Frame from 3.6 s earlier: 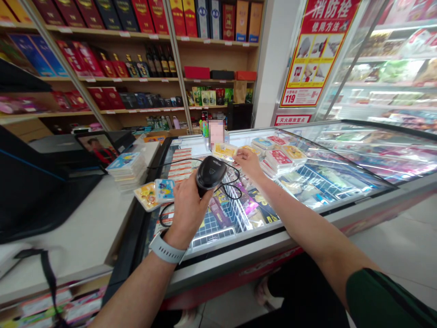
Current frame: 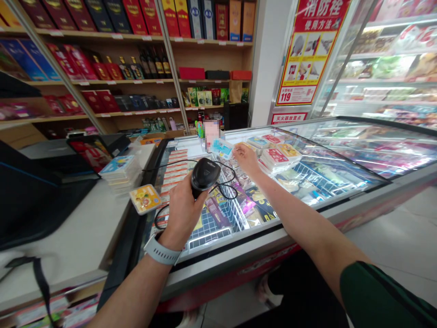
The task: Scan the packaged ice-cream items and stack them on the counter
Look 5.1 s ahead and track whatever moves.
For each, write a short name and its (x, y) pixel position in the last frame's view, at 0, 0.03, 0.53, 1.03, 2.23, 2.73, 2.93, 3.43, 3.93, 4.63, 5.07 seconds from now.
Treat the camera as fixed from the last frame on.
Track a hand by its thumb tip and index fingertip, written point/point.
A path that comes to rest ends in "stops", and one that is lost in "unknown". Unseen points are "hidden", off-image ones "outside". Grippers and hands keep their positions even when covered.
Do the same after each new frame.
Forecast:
blue-label ice-cream box: (222, 149) (222, 149) (219, 153) (232, 142) (245, 145) stops
yellow-label ice-cream box: (145, 198) (145, 198) (145, 198) (145, 198) (145, 198) (143, 198) (168, 183) (218, 154) (226, 153) (224, 152) (221, 154)
left hand: (207, 188)/(200, 173) (207, 188)/(199, 173) (206, 187)/(198, 173) (207, 187)/(199, 172) (206, 187)/(198, 172) (205, 190)/(199, 172) (206, 189)/(200, 172) (210, 189)/(204, 173) (212, 179)/(206, 168) (207, 181)/(199, 171) (207, 181)/(199, 171)

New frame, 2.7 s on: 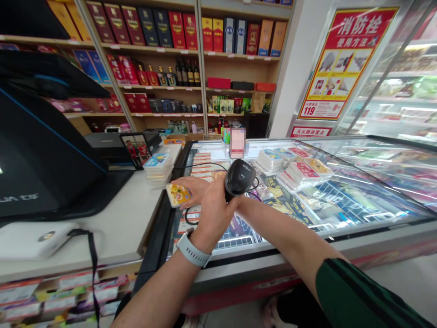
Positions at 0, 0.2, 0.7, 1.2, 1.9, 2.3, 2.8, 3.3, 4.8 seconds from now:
black handheld barcode scanner: (240, 178) (240, 179) (241, 180) (239, 173) (234, 174) (234, 174) (234, 175) (232, 173) (242, 176)
yellow-label ice-cream box: (178, 193) (201, 182) (247, 161) (253, 161) (251, 160) (248, 162) (253, 158) (276, 180) (284, 182)
left hand: (236, 194)/(232, 176) (238, 193)/(234, 176) (241, 194)/(236, 178) (243, 185)/(236, 173) (238, 186)/(230, 176) (238, 185)/(230, 175) (238, 186)/(230, 175) (236, 185)/(228, 177) (242, 191)/(241, 175)

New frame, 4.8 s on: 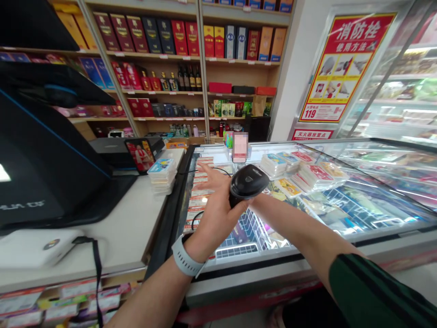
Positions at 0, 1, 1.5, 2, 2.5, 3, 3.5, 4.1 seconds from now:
black handheld barcode scanner: (248, 183) (240, 177) (244, 180) (248, 184) (248, 186) (247, 186) stops
blue-label ice-cream box: (161, 166) hidden hidden (196, 167) (215, 168) (259, 160) (255, 161) (253, 162)
stack of clear ice-cream boxes: (164, 180) hidden hidden (199, 184) stops
left hand: (248, 199)/(246, 182) (243, 191)/(238, 171) unknown

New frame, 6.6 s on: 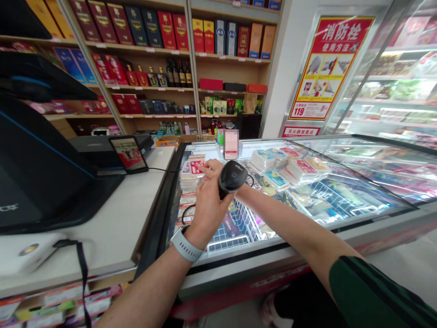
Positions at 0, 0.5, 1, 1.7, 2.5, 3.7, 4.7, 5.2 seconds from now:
red-label ice-cream box: (197, 168) (245, 167) (247, 162) (248, 161) (248, 162) (265, 164) (279, 177) (279, 177)
right hand: (200, 179)/(197, 172) (246, 169)/(249, 169) (251, 167)/(255, 168) (252, 167)/(256, 168) (252, 167)/(256, 168) (274, 170)/(275, 168) (247, 180)/(241, 170) (194, 182)/(190, 172)

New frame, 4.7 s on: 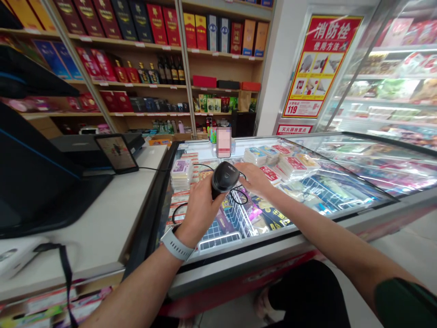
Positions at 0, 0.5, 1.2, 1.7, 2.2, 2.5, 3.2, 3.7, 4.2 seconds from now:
purple-label ice-cream box: (181, 167) (182, 167) (235, 160) (245, 159) (239, 168) (240, 169) (242, 160) (247, 157) (271, 169)
right hand: (239, 177)/(233, 168) (186, 181)/(181, 170) (241, 164)/(241, 163) (253, 164)/(255, 161) (241, 179)/(240, 174) (245, 173)/(246, 173) (250, 165)/(252, 171) (256, 163)/(255, 165) (283, 179)/(278, 173)

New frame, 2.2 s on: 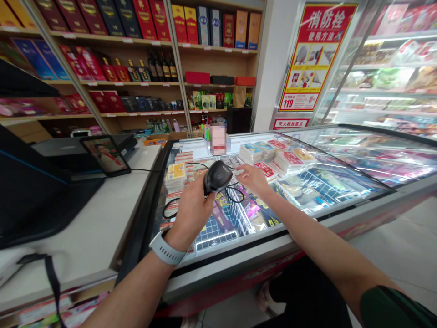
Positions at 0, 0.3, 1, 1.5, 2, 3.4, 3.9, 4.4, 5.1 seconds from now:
purple-label ice-cream box: (234, 165) (235, 166) (236, 157) (241, 154) (267, 165) (268, 169) (268, 169) (268, 169) hidden
orange-yellow-label ice-cream box: (175, 171) (175, 171) (175, 171) (175, 171) (175, 171) hidden (231, 160) (229, 162) (250, 154)
right hand: (236, 177)/(236, 171) (240, 171)/(241, 170) (245, 162)/(247, 168) (250, 160)/(250, 161) (279, 175)/(274, 168) unknown

